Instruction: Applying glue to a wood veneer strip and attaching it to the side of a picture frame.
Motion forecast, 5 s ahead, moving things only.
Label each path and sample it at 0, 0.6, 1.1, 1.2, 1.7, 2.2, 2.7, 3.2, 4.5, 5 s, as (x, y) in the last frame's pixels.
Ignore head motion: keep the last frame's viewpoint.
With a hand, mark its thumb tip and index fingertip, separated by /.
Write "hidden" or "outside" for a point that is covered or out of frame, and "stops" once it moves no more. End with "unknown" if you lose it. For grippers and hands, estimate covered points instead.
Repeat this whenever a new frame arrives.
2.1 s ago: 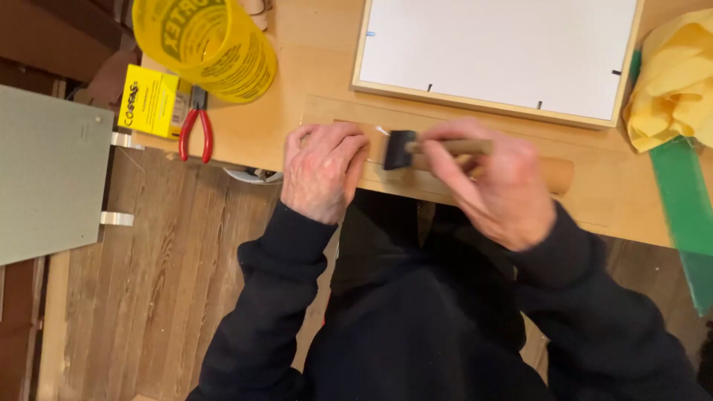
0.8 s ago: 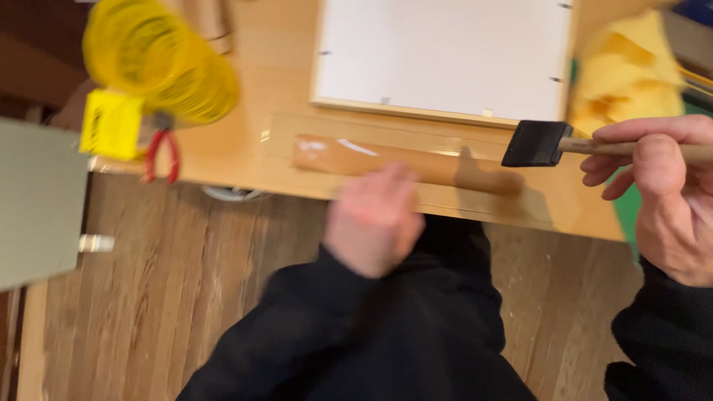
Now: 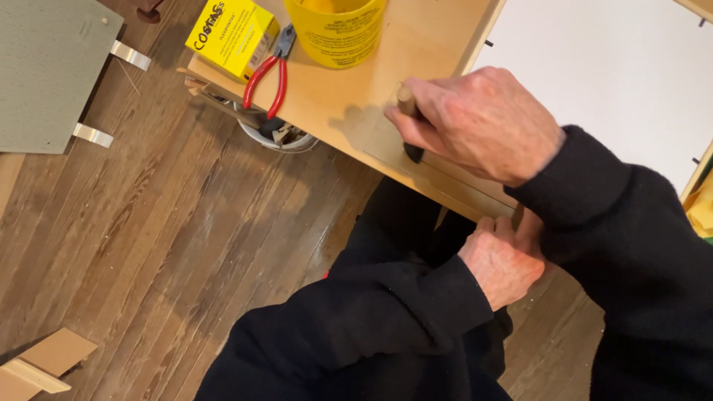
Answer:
black foam brush with wooden handle: (410, 125) (448, 137) (460, 132) (413, 120) (402, 114) outside outside outside outside outside
brown veneer strip: (474, 180) (480, 182) (478, 178) (468, 177) (469, 174) (494, 167) (495, 155) (510, 158) (698, 218) outside
left hand: (523, 257)/(515, 245) (528, 256)/(529, 225) (525, 255)/(527, 223) (523, 255)/(523, 221) (518, 254)/(525, 215) (547, 240)/(555, 223) (556, 244)/(567, 236) (564, 233)/(562, 227) (591, 166)/(601, 64) (530, 207)/(568, 124)
right hand: (396, 116)/(438, 121) (439, 130)/(464, 126) (445, 137)/(476, 131) (396, 126)/(423, 117) (380, 126)/(388, 108) outside outside outside outside unknown

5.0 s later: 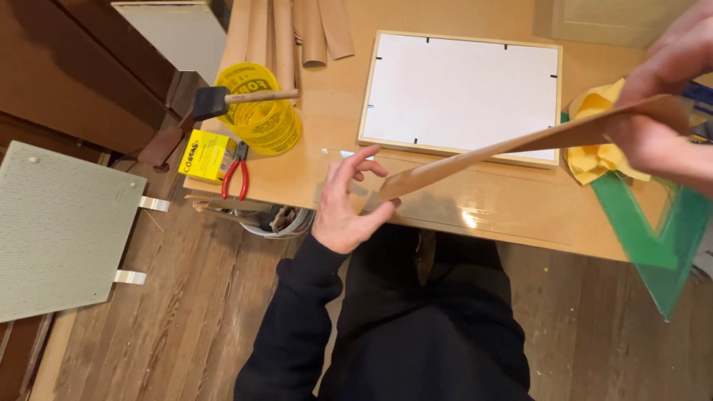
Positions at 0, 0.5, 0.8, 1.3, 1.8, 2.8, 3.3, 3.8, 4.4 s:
brown veneer strip: (501, 148) (501, 141) (463, 147) (462, 152) (459, 155) (455, 156) (453, 156) (442, 159) (459, 151)
left hand: (390, 205)/(375, 149) (388, 150)/(384, 109) (381, 142)/(383, 108) (383, 140)/(385, 108) (380, 141)/(381, 110) (378, 140)/(378, 110) (376, 140)/(377, 110) stops

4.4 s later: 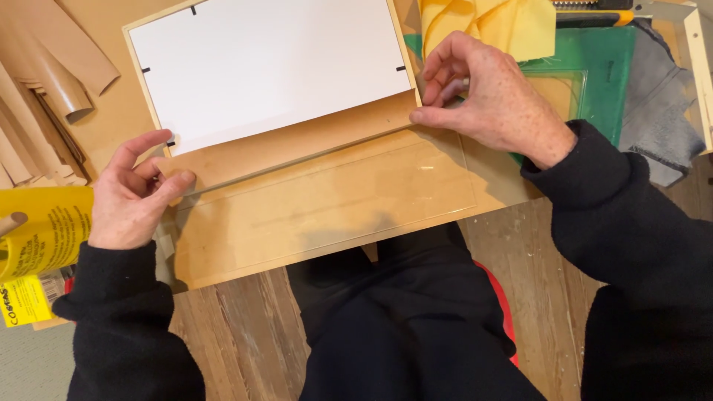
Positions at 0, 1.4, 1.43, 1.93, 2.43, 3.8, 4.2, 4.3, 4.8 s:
brown veneer strip: (292, 139) (290, 138) (289, 138) (291, 139) (293, 139) (296, 168) (365, 129) (362, 129) (357, 132)
left hand: (190, 179)/(172, 137) (187, 180)/(169, 138) (187, 180)/(169, 139) (188, 180)/(170, 138) (190, 180)/(172, 137) (228, 190)/(200, 148) (225, 196)/(197, 153) (222, 196)/(194, 153) (219, 199)/(186, 155)
right hand: (414, 117)/(432, 80) (420, 109)/(432, 78) (423, 106)/(433, 77) (414, 118)/(434, 81) (416, 117)/(434, 85) unknown

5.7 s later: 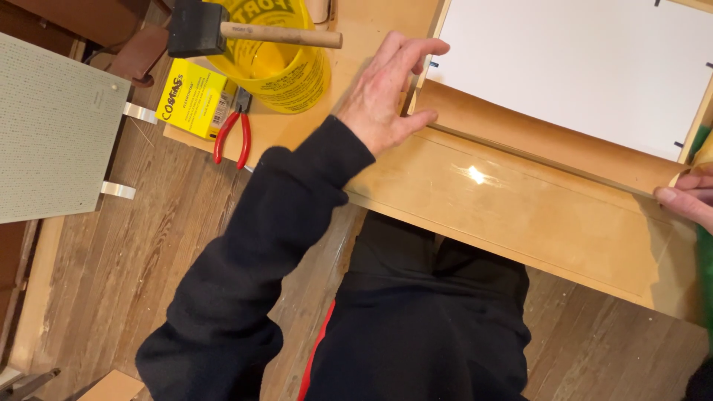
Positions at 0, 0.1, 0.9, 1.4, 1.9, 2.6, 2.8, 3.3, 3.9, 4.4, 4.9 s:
brown veneer strip: (546, 140) (550, 144) (544, 136) (543, 136) (540, 138) (534, 137) (532, 136) (540, 132) (553, 136) (552, 143) (552, 143)
left hand: (430, 117)/(445, 52) (430, 125)/(435, 60) (448, 137)/(466, 121) (459, 159)/(490, 120) (474, 163)/(491, 125) (523, 186)/(543, 138) (522, 186)/(545, 139) (570, 210)/(593, 158) (490, 174)/(481, 118) (407, 251)/(414, 250) (393, 254)/(427, 240)
right hand: (663, 194)/(676, 195) (664, 195)/(674, 197) (547, 196)/(558, 172) (520, 190)/(523, 161) (513, 197)/(518, 162) (605, 223)/(624, 194) (635, 232)/(658, 205) (649, 236)/(673, 208) (653, 234)/(666, 212) (608, 338)/(591, 312) (568, 326)/(554, 282)

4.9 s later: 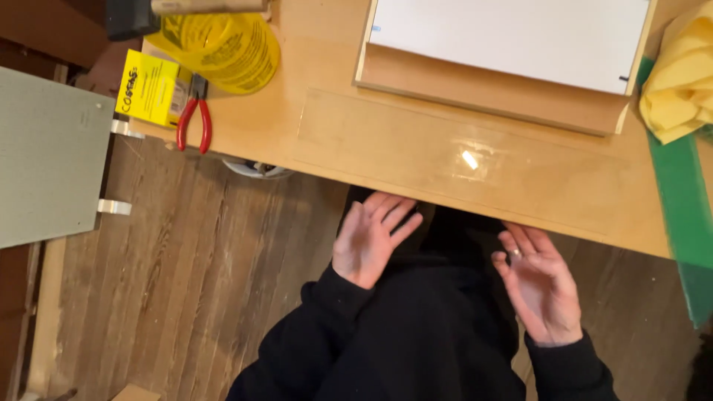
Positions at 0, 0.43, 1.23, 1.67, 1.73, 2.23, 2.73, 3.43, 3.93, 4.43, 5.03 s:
brown veneer strip: (490, 90) (490, 90) (490, 90) (490, 90) (490, 90) (505, 80) (494, 79) (482, 76) (485, 72) (494, 74) (505, 75)
left hand: (355, 209)/(390, 194) (401, 232)/(465, 240) (421, 296)/(439, 146) (405, 139)/(389, 82) (401, 126)/(385, 72) (382, 72)/(369, 62) (371, 70)/(362, 61) (352, 74)/(343, 80) (348, 83)/(347, 83) (360, 73)/(364, 62) (377, 74)/(388, 60)
right hand: (534, 257)/(520, 220) (525, 254)/(505, 236) (418, 334)/(416, 241) (637, 139)/(654, 123) (640, 130)/(655, 114) (637, 107)/(648, 94) (554, 98)/(559, 85) (391, 80)/(393, 70) (382, 77)/(383, 66) (407, 76)/(410, 67) (597, 108)/(603, 98)

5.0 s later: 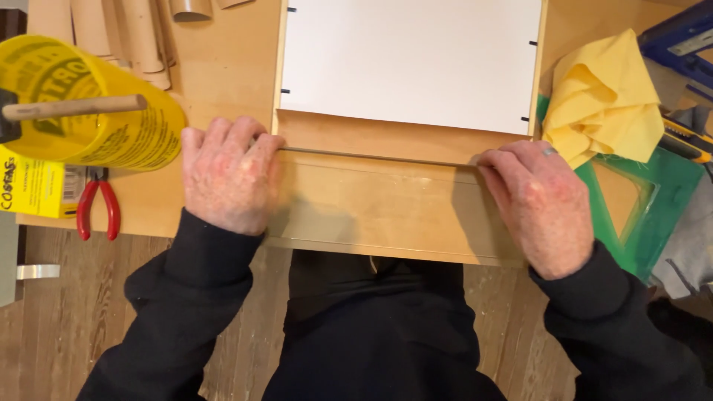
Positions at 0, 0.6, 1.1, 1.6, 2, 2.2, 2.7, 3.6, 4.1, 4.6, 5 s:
brown veneer strip: (401, 139) (401, 143) (380, 147) (370, 155) (371, 147) (381, 138) (407, 143) (399, 141) (401, 144) (353, 147) (338, 185)
yellow cloth: (602, 100) (602, 100) (602, 100) (602, 100) (602, 100) (602, 100) (602, 100) (489, 179) (522, 181) (469, 144) (358, 124)
left hand: (273, 157)/(280, 144) (275, 149)/(268, 141) (261, 154)/(256, 147) (248, 161)/(237, 149) (244, 152)/(240, 148) (252, 149)/(253, 147) (289, 170)/(287, 157) (422, 198)/(411, 164) (406, 201)/(392, 159) (392, 221)/(365, 171) (348, 227)/(331, 193)
right hand: (483, 171)/(486, 162) (514, 179)/(515, 167) (417, 172)/(425, 161) (283, 166)/(283, 158) (277, 164)/(273, 154) (351, 163)/(353, 154) (590, 97)/(660, 63) (515, 178)/(508, 149) (548, 191)/(512, 156) (418, 166)/(387, 150) (285, 160)/(255, 153)

